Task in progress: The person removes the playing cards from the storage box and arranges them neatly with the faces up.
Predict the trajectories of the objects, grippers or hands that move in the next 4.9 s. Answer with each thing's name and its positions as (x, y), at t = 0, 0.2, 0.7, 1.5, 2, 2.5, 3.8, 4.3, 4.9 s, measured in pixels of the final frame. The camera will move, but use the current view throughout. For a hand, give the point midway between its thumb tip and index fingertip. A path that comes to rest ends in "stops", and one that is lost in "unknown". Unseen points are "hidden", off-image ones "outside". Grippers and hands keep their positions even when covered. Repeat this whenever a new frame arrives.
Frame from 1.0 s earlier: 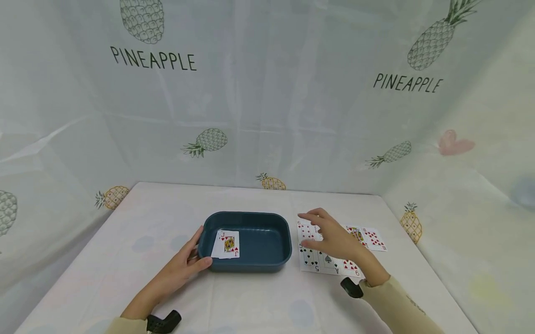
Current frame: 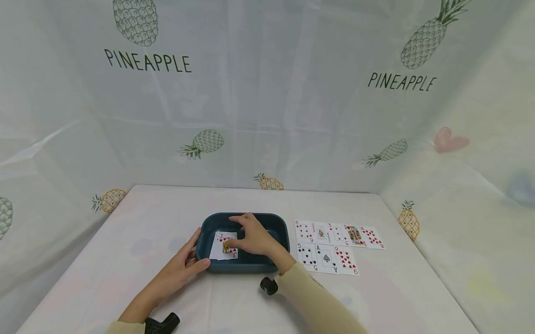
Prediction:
jack of hearts playing card: (227, 245) (227, 245) (228, 244) (231, 245) (233, 242) (237, 240) (317, 227) (358, 243) (366, 256)
right hand: (227, 233) (224, 237) (224, 246) (227, 249) (228, 245) (233, 244) (316, 231) (358, 248) (368, 261)

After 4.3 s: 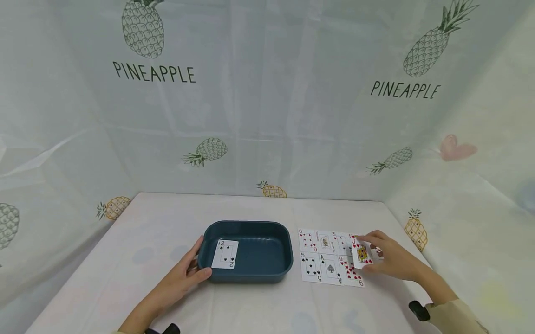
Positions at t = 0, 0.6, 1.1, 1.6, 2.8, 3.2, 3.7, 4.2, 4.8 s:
jack of hearts playing card: (362, 252) (370, 266) (371, 270) stops
right hand: (363, 257) (373, 271) (373, 275) (373, 279) (355, 262) (314, 245) (255, 238) (231, 243) (225, 255)

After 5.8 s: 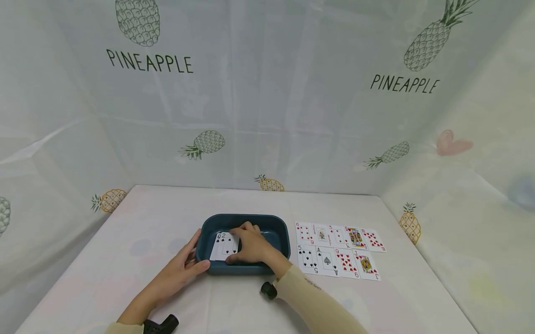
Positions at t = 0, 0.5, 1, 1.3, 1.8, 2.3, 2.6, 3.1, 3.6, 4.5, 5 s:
two of spades playing card: (229, 246) (237, 241) (255, 232) (277, 234) (324, 238) (366, 250) (382, 258) (387, 265) stops
right hand: (226, 249) (236, 244) (255, 235) (277, 236) (327, 242) (371, 254) (388, 262) (392, 271) (391, 272) (387, 263) (332, 234)

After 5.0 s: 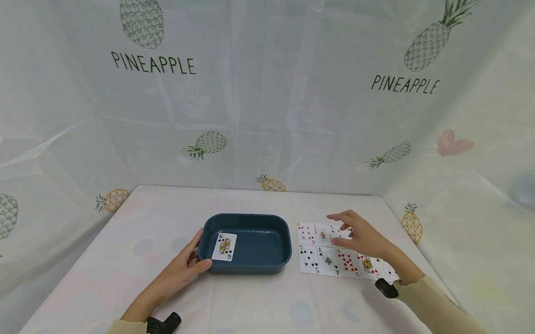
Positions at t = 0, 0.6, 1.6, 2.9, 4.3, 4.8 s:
queen of spades playing card: (225, 247) (225, 247) (224, 245) (226, 245) (329, 236) (378, 246)
right hand: (333, 233) (257, 223) (223, 244) (224, 250) (332, 240) (383, 252)

